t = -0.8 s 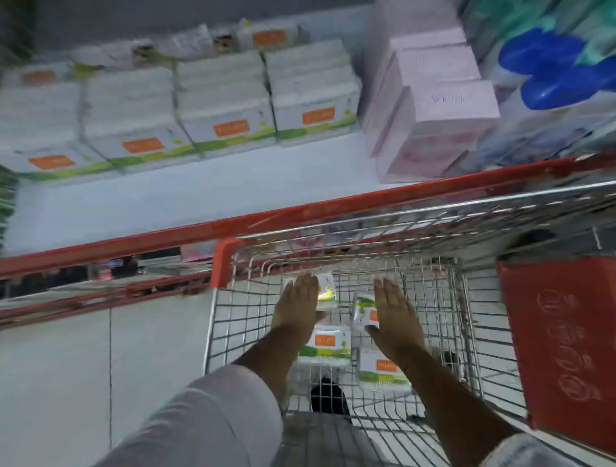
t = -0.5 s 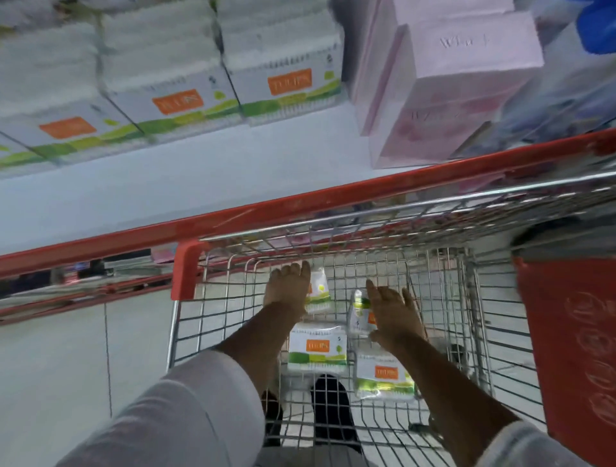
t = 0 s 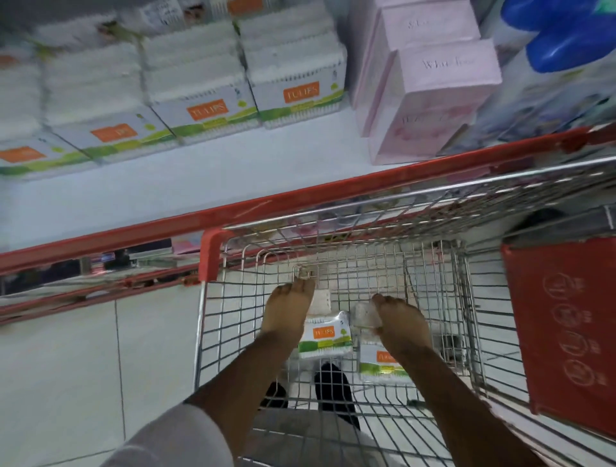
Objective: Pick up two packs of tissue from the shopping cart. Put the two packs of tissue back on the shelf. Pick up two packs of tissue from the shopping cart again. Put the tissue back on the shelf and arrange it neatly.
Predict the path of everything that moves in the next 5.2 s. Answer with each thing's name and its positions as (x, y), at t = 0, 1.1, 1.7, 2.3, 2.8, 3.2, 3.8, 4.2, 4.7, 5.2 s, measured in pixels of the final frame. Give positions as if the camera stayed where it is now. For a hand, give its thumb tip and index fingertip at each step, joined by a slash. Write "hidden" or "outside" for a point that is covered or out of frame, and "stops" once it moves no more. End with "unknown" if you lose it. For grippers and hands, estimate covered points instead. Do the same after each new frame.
white tissue pack with orange label: (310, 303) (93, 194) (60, 206) (60, 206) (60, 206) (60, 206) (60, 206) (77, 198) (57, 171) (1, 171)
white tissue pack with orange label: (373, 316) (133, 176) (139, 176) (139, 176) (139, 176) (139, 176) (124, 166) (145, 169) (129, 149) (122, 150)
white tissue pack with orange label: (324, 335) (324, 335) (324, 335) (331, 348) (293, 295) (227, 178) (232, 161) stops
white tissue pack with orange label: (385, 360) (385, 360) (385, 360) (384, 374) (367, 296) (319, 162) (329, 127) (320, 130) stops
left hand: (293, 315)/(308, 281) (26, 211)/(2, 150) (310, 336)/(311, 290) (321, 359)/(316, 320) (279, 312)/(286, 271) (199, 201)/(200, 143) (157, 164)/(132, 149) outside/(42, 215) (7, 153)/(54, 180) (176, 173)/(205, 204)
right hand: (382, 326)/(376, 302) (116, 177)/(88, 124) (352, 341)/(358, 294) (388, 377)/(380, 344) (362, 313)/(354, 273) (321, 177)/(293, 108) (217, 152)/(246, 106) (80, 165)/(105, 175) (62, 136)/(102, 159) (251, 160)/(239, 170)

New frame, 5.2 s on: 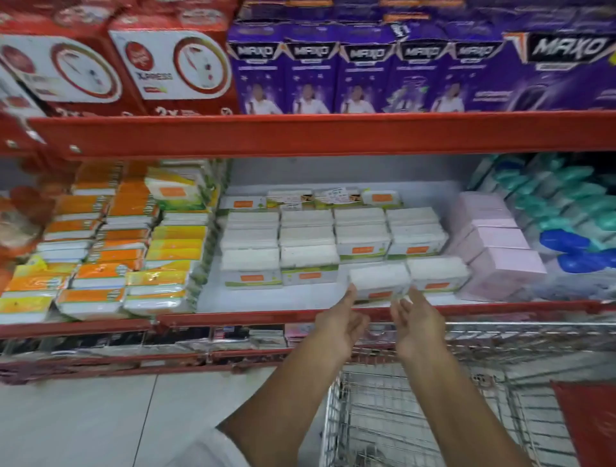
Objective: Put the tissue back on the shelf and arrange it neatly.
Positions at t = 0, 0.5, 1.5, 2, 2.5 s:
white tissue pack with orange label: (379, 282) (373, 265) (365, 259) stops
white tissue pack with orange label: (437, 274) (431, 263) (427, 256) stops
left hand: (358, 285)/(362, 305) (370, 256)/(375, 271) (263, 274)/(267, 211) (307, 282)/(300, 205) (333, 279)/(325, 206)
right hand: (405, 286)/(395, 290) (422, 253)/(421, 252) (308, 277)/(295, 211) (344, 281)/(332, 201) (377, 275)/(364, 203)

